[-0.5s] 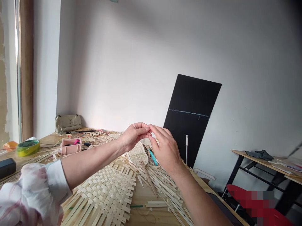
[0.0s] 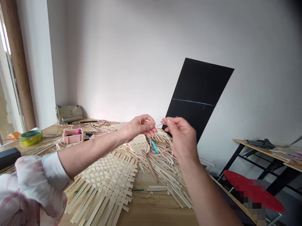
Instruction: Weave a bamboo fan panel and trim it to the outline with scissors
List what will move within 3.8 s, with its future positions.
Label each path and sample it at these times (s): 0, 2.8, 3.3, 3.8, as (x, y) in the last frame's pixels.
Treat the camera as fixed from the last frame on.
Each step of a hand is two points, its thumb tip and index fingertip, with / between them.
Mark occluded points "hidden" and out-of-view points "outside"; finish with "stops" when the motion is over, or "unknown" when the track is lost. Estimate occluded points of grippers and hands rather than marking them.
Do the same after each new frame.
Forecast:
thin brown cord: (157, 127) hidden hidden (140, 170)
left hand: (159, 126)/(156, 126) (74, 132)/(76, 129) (72, 135)/(74, 133) unknown

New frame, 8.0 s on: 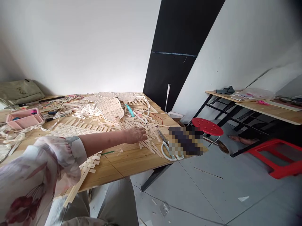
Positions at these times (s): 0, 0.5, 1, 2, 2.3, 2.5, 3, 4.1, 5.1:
thin brown cord: hidden hidden (157, 98) (126, 150) stops
oval woven fan panel with white trim: (109, 107) (109, 107) (109, 107) (109, 107) (109, 107) (108, 110) (105, 96) (61, 137) (61, 137)
left hand: (140, 140)/(147, 141) (162, 145)/(159, 151) (128, 143)/(133, 138) (54, 133)/(60, 131) (41, 129)/(47, 127) (41, 130)/(47, 130) (43, 131)/(49, 130) (44, 130)/(50, 129) (51, 134)/(59, 130)

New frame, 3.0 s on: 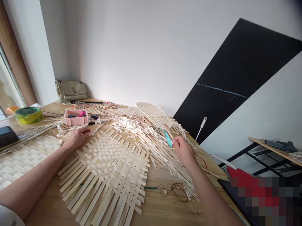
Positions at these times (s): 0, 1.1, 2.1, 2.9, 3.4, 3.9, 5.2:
thin brown cord: (176, 191) (176, 191) (176, 191) (171, 187) (174, 187) (173, 187) outside
oval woven fan panel with white trim: (154, 115) (112, 149) stops
left hand: (89, 132)/(92, 131) (89, 130)/(92, 130) (92, 136)/(97, 133) stops
right hand: (173, 139)/(172, 142) (154, 175)/(154, 180) (157, 168)/(155, 171) (185, 188)/(182, 192) (183, 184)/(184, 191) (183, 186)/(183, 193) outside

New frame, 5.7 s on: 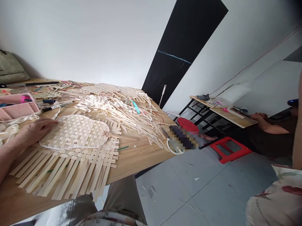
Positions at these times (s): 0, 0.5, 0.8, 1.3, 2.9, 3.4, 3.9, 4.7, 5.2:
thin brown cord: (212, 79) (211, 82) (154, 146) (148, 149) (150, 151) stops

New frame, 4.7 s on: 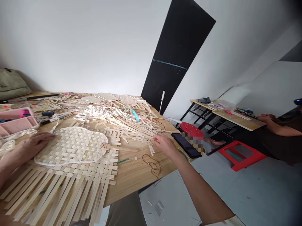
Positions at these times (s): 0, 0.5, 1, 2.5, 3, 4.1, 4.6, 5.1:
bunch of loose bamboo strips: (139, 131) (139, 131) (139, 131) (126, 127) (127, 118) (117, 124) (116, 117) (130, 114)
right hand: (153, 141)/(153, 142) (137, 132)/(139, 130) (137, 129)/(138, 128) (133, 130)/(135, 128) (137, 122)/(140, 124) (118, 126)/(119, 124) (119, 124)/(120, 122) (143, 122)/(147, 122)

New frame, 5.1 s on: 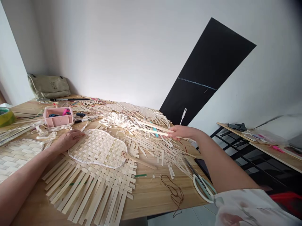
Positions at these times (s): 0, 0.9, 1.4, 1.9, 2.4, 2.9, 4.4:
bunch of loose bamboo strips: (155, 127) (154, 134) (154, 122) (152, 116) (148, 125) (155, 136) hidden
right hand: (167, 138)/(172, 139) (157, 139)/(157, 137) (159, 132)/(161, 133) (158, 126)/(158, 126) (158, 139)/(159, 139) (160, 144)/(161, 144) unknown

